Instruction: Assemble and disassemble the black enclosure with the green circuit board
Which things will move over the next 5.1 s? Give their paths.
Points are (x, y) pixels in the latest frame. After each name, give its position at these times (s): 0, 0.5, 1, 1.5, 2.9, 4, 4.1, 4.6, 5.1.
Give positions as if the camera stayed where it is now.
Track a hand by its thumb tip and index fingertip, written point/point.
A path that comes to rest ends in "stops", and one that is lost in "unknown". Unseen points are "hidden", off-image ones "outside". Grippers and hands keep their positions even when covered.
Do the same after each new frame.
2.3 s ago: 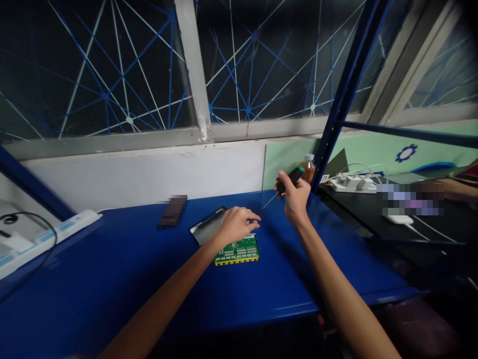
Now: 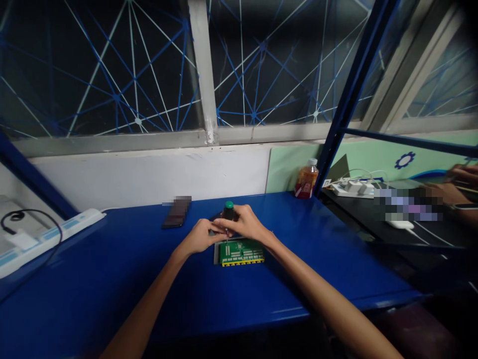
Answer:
left hand: (228, 237)/(230, 236) (229, 238)/(230, 239) (229, 240)/(224, 237) (227, 236)/(228, 236) (227, 241)/(228, 241) (228, 240)/(227, 243) (229, 239)/(227, 241) (230, 237)/(230, 239) (227, 244)/(228, 246)
right hand: (218, 221)/(225, 225) (215, 218)/(226, 216) (213, 223)/(221, 220) (215, 219)/(224, 221) (215, 222)/(218, 223) (216, 218)/(219, 224) (216, 218)/(218, 223) (219, 214)/(222, 220) (221, 212)/(226, 221)

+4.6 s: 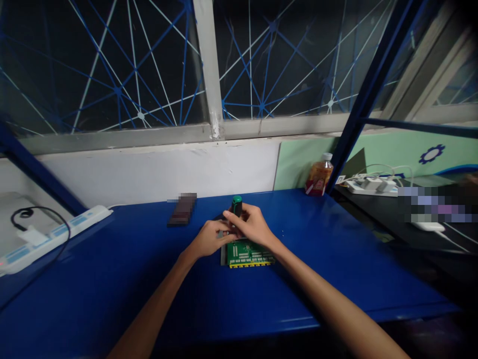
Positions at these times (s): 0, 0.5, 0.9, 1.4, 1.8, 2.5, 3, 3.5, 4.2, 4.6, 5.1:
black and green screwdriver: (236, 212) (238, 212) (240, 210) (240, 210) (286, 197) (291, 232) (294, 235) hidden hidden hidden hidden
green circuit board with yellow ports: (249, 253) (249, 253) (249, 253) (249, 253) (249, 253) (249, 253) (250, 252) (249, 248) (241, 220) (243, 217) (244, 217)
left hand: (237, 237)/(238, 238) (235, 244)/(235, 246) (232, 246)/(235, 244) (234, 246)/(234, 245) (250, 236)/(249, 239) (268, 227)/(267, 226) (245, 273)/(245, 244) (242, 259)/(243, 237) (229, 229)/(225, 207) (228, 227)/(225, 205) (224, 219)/(226, 230)
right hand: (226, 214)/(229, 219) (228, 211)/(233, 220) (230, 209)/(234, 217) (230, 209)/(234, 218) (275, 191)/(277, 190) (281, 222)/(291, 224) (284, 213)/(296, 214) (264, 236)/(269, 225) (256, 233)/(256, 207) (258, 230)/(259, 204) (261, 216)/(260, 213)

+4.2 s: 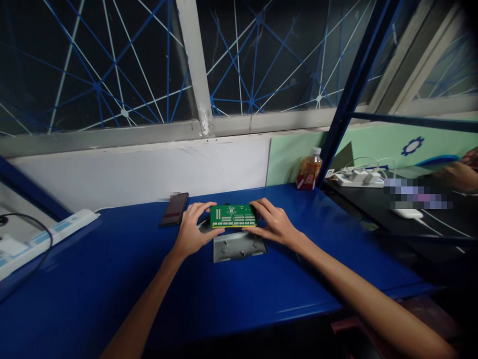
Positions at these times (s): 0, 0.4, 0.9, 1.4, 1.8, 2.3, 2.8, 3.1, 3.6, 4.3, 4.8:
green circuit board with yellow ports: (233, 216) (235, 214) (236, 213) (229, 218) (235, 219) (231, 221) (230, 212) (232, 212) (235, 219) (241, 232) (242, 247)
left hand: (222, 226)/(216, 204) (220, 224)/(217, 203) (216, 217)/(219, 227) (211, 211)/(211, 229) (217, 215)/(219, 237) (216, 212)/(214, 226) (211, 209)/(219, 216) (214, 210)/(217, 222) (219, 217)/(220, 235) (228, 245)/(231, 224) (231, 272)/(237, 238)
right hand: (248, 229)/(248, 203) (250, 225)/(250, 200) (253, 212)/(252, 209) (252, 213)/(246, 202) (255, 207)/(252, 200) (253, 222)/(245, 203) (256, 212)/(255, 192) (257, 213)/(254, 206) (256, 217)/(258, 221) (256, 238)/(251, 224) (261, 263)/(254, 234)

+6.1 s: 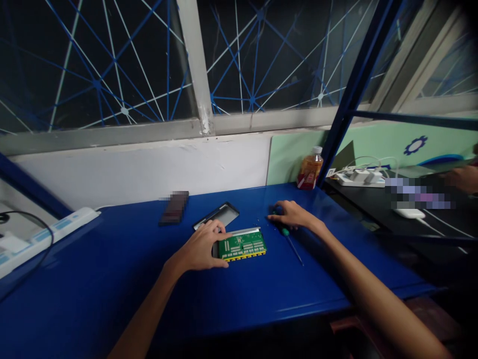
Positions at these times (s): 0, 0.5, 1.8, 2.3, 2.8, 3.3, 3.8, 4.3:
black and green screwdriver: (285, 229) (282, 197) (265, 204) (266, 204) (266, 204) (266, 204) (263, 203) (252, 200)
left hand: (230, 268)/(236, 237) (238, 263)/(240, 234) (249, 245)/(248, 235) (245, 240)/(247, 242) (244, 238)/(246, 243) stops
right hand: (269, 216)/(273, 212) (284, 184)/(283, 182) (273, 189)/(268, 186) (273, 189)/(268, 186) (273, 190)/(269, 184) (274, 191)/(271, 182) (263, 202)/(266, 180) (255, 205)/(250, 177)

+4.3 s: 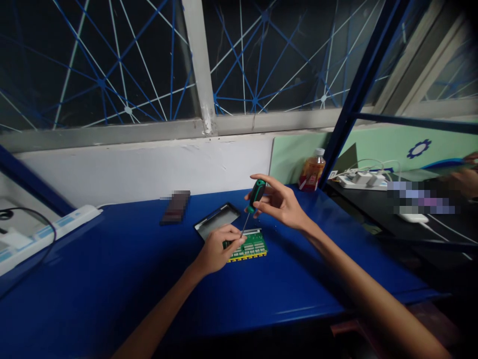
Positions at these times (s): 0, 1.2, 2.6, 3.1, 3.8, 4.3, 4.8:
black and green screwdriver: (254, 201) (246, 218) (245, 220) stops
left hand: (244, 238)/(244, 248) (243, 248)/(247, 247) (247, 246)/(250, 247) stops
right hand: (257, 206)/(252, 178) (252, 226)/(239, 201) (246, 230)/(235, 200) (239, 233)/(235, 200) (242, 232)/(234, 202) (241, 232)/(238, 200) (245, 234)/(239, 200)

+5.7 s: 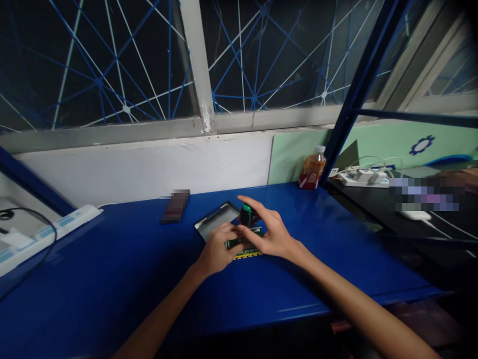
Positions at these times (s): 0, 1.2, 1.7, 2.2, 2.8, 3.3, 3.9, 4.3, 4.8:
black and green screwdriver: (245, 218) (243, 220) (245, 219) (242, 219) (242, 219) (276, 191) (275, 196) (272, 197) (262, 204)
left hand: (248, 243)/(247, 245) (246, 243)/(247, 245) (246, 242)/(248, 244) (245, 242)/(247, 244) (246, 242)/(249, 245) (250, 260)/(252, 238) (251, 258)/(252, 238) (252, 246)/(253, 236) (252, 246)/(252, 247)
right hand: (244, 230)/(240, 198) (244, 232)/(241, 197) (246, 230)/(240, 197) (244, 232)/(240, 196) (242, 232)/(235, 203) (275, 197)/(274, 174) (274, 201)/(270, 181) (269, 198)/(273, 175) (258, 205)/(262, 182)

